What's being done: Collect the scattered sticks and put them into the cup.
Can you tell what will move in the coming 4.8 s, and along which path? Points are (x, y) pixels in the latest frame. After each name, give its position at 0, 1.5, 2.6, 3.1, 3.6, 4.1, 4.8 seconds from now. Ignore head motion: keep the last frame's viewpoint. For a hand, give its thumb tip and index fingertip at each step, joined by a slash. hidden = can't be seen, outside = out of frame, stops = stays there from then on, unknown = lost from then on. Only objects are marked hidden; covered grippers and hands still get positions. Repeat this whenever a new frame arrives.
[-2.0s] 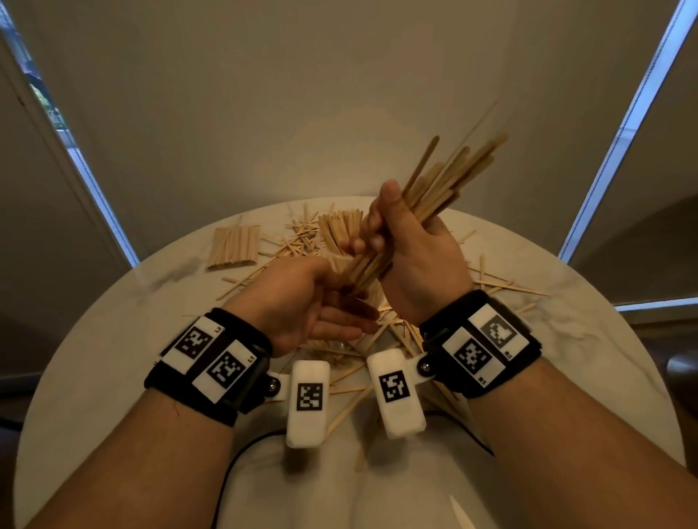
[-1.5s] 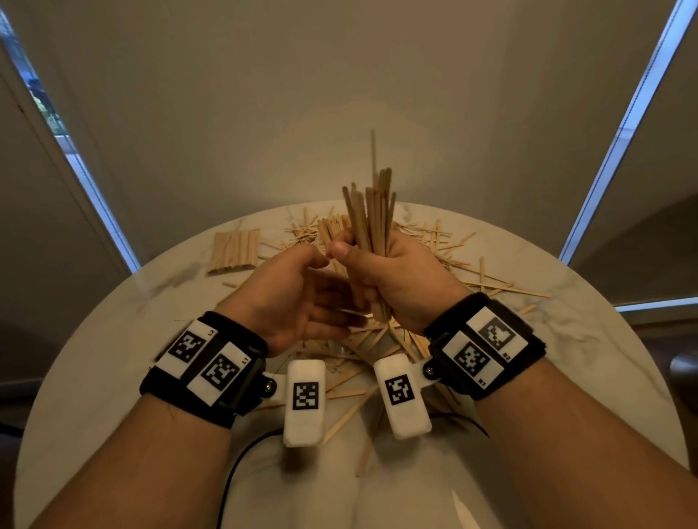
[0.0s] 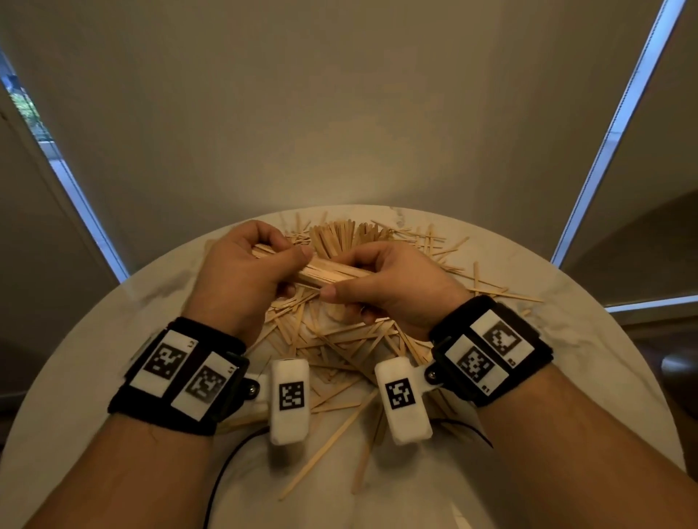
bundle of wooden sticks: (318, 272) (370, 208) (351, 258) hidden hidden hidden hidden
bundle of wooden sticks: hidden hidden hidden (355, 352) (350, 359) (355, 393) (349, 367)
left hand: (304, 251)/(285, 247) (320, 220)/(326, 238) (345, 267)/(333, 265) (285, 253)/(291, 243) (278, 364)/(298, 316) (222, 419)/(230, 368) (264, 366)/(296, 319)
right hand: (322, 296)/(322, 277) (370, 163)/(397, 175) (341, 221)/(330, 200) (416, 208)/(397, 202) (419, 339)/(400, 317) (435, 474)/(416, 350) (424, 348)/(364, 313)

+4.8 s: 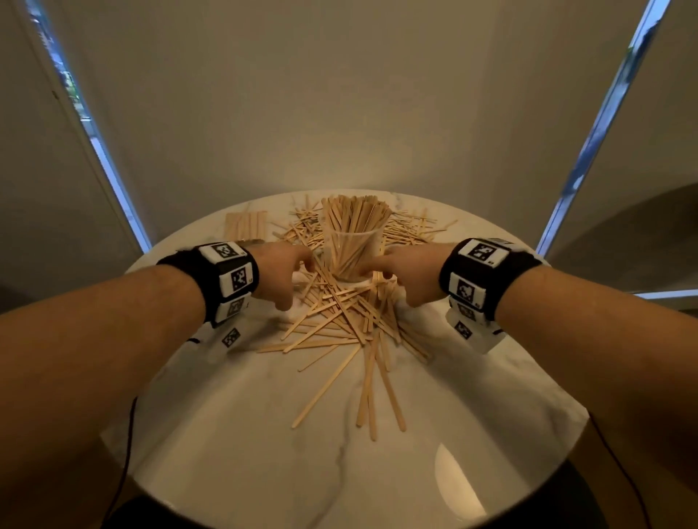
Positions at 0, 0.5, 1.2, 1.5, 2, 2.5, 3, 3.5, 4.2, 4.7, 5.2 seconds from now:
bundle of wooden sticks: (349, 308) (352, 318) (362, 326) (369, 320) (371, 307) (375, 262) (385, 203) (424, 175) (390, 183) (413, 183) (412, 192)
small bunch of wooden sticks: hidden hidden hidden hidden hidden (326, 311) (334, 306) (345, 219) (362, 194) (364, 203) (332, 205)
left hand: (283, 305)/(307, 273) (313, 320)/(326, 298) (372, 379)/(336, 300) (341, 358)/(341, 299) (303, 306)/(333, 294) (295, 292)/(324, 271) (316, 302)/(318, 301) (336, 237)/(340, 241) (365, 208)/(373, 219) (370, 218)/(368, 237) (327, 203)/(346, 221)
right hand: (409, 297)/(363, 270) (383, 315)/(371, 299) (400, 375)/(381, 309) (404, 320)/(378, 299) (388, 308)/(380, 298) (393, 265)/(383, 273) (383, 208)/(378, 210) (431, 148)/(405, 163) (366, 177)/(367, 191) (416, 158)/(392, 182) (393, 172)/(382, 185)

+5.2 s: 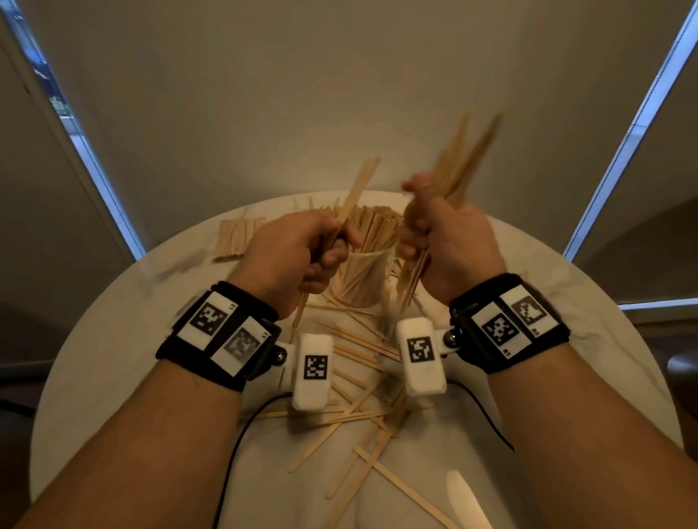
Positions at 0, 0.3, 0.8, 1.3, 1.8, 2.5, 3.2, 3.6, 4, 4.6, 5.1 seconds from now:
bundle of wooden sticks: (442, 207) (428, 200) (406, 212) (364, 228) (469, 187) (454, 194) (370, 234) (447, 203) (402, 220) (337, 269) (339, 275)
small bunch of wooden sticks: (338, 224) (368, 236) (296, 244) (315, 212) hidden hidden hidden hidden hidden hidden hidden
left hand: (333, 219)/(356, 243) (359, 218)/(373, 259) (256, 167)/(302, 181) (279, 177)/(313, 172) (359, 226)/(387, 260) (362, 281)/(377, 273) (337, 210)/(337, 180) (349, 234)/(378, 271) (348, 223)/(390, 274) (275, 175)/(344, 203) (289, 170)/(318, 194)
right hand: (416, 180)/(401, 195) (395, 186)/(381, 211) (386, 191)/(375, 217) (339, 230)/(334, 226) (454, 147)/(445, 212) (425, 159)/(420, 217) (335, 236)/(341, 247) (407, 169)/(400, 231) (356, 216)/(367, 252) (320, 295)/(338, 297) (323, 292)/(323, 292)

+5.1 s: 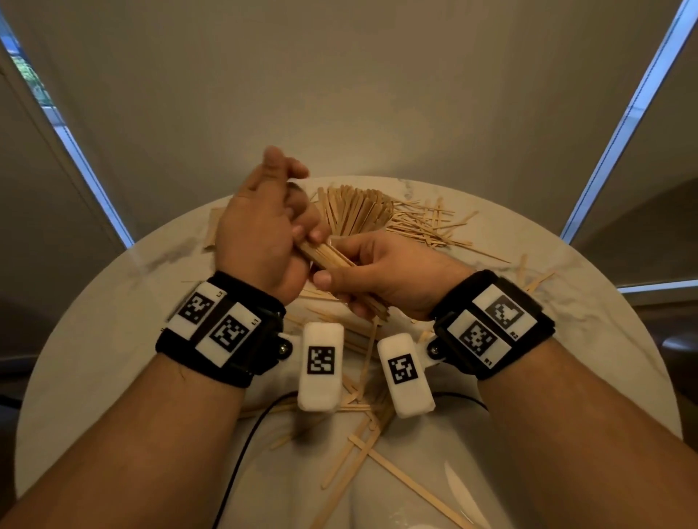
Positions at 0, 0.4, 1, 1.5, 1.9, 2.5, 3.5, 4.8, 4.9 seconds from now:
bundle of wooden sticks: (330, 260) (340, 234) (345, 191) (363, 191) (355, 221) (347, 221) hidden hidden hidden
left hand: (275, 148)/(306, 174) (311, 183)/(327, 188) (317, 180)/(316, 189) (320, 180)/(333, 191) (348, 231)/(340, 237) (349, 234)/(334, 235) (278, 295)/(287, 272) (251, 371)/(249, 334) (300, 404)/(303, 349)
right hand: (315, 278)/(315, 278) (333, 253)/(344, 234) (359, 151)/(370, 168) (361, 140)/(393, 154) (353, 194)/(361, 192) (344, 194)/(345, 184) (418, 289)/(428, 264) (455, 327)/(400, 274) (442, 324)/(390, 287)

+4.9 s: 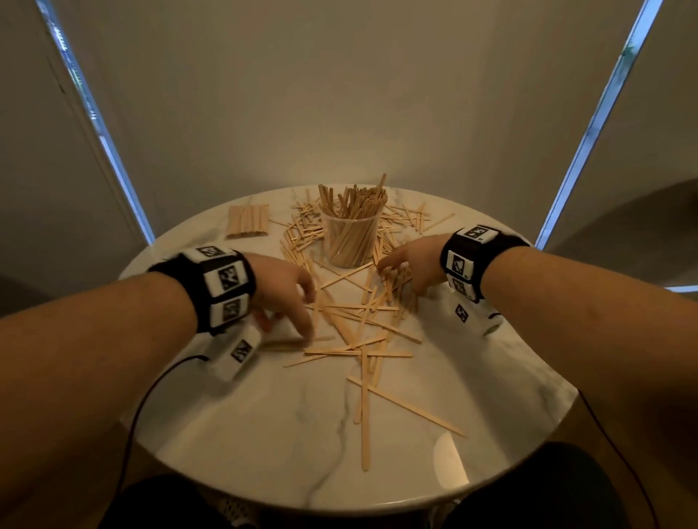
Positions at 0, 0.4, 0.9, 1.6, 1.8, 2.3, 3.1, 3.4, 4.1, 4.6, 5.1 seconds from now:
bundle of wooden sticks: (362, 305) (360, 321) (366, 297) (354, 301) (351, 305) (344, 309) (345, 329) (348, 320) (353, 299) (346, 267) (344, 228)
flat wooden stir stick: (407, 407) (407, 407) (415, 413) (389, 363) (389, 363) (389, 363) (389, 363) (389, 363) hidden hidden hidden
left hand: (308, 340)/(310, 306) (330, 326)/(325, 287) (290, 292)/(323, 272) (284, 343)/(324, 266) (321, 321)/(345, 269) (298, 301)/(328, 282) (340, 356)/(318, 326) (347, 338)/(328, 309) (323, 305)/(315, 297) (324, 261)/(317, 273) (333, 241)/(321, 249)
right hand: (418, 293)/(379, 266) (388, 300)/(369, 285) (367, 400)/(349, 388) (420, 308)/(367, 276) (394, 299)/(356, 284) (383, 287)/(346, 282) (362, 329)/(345, 305) (372, 323)/(364, 298) (384, 304)/(374, 280) (378, 270)/(372, 267) (361, 240)/(368, 237)

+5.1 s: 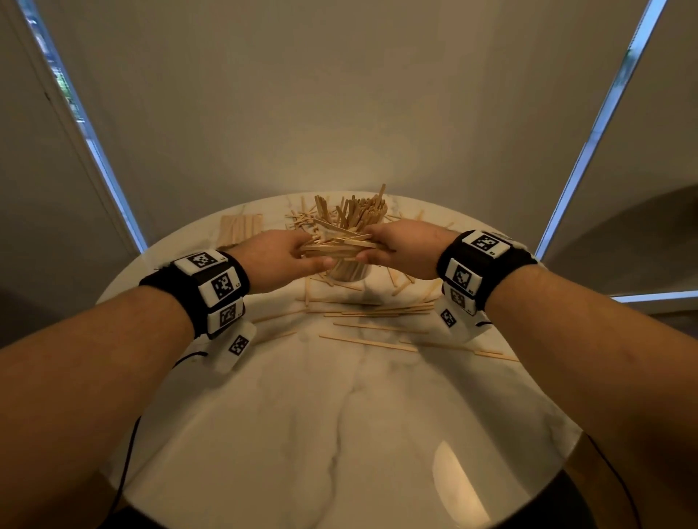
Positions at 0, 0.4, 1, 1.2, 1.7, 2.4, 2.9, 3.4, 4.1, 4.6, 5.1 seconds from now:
bundle of wooden sticks: (338, 242) (356, 205) (384, 189) (384, 194) (414, 207) (410, 204) (391, 207) (415, 198) (409, 197) (372, 223) (341, 259)
left hand: (326, 255)/(314, 264) (316, 218)/(302, 243) (355, 211)/(358, 237) (363, 222)/(367, 245) (328, 229)/(345, 232) (349, 245)/(368, 252) (342, 240)/(354, 236) (339, 233)/(358, 266) (343, 266)/(360, 261) (333, 237)/(368, 251) (323, 196)/(340, 213)
right hand: (356, 255)/(363, 250) (386, 210)/(394, 225) (365, 172)/(357, 189) (370, 177)/(359, 204) (411, 175)/(394, 196) (422, 169)/(400, 191) (362, 191)/(358, 197) (409, 166)/(386, 194) (394, 171)/(380, 180) (341, 222)/(334, 219) (320, 283)/(331, 285)

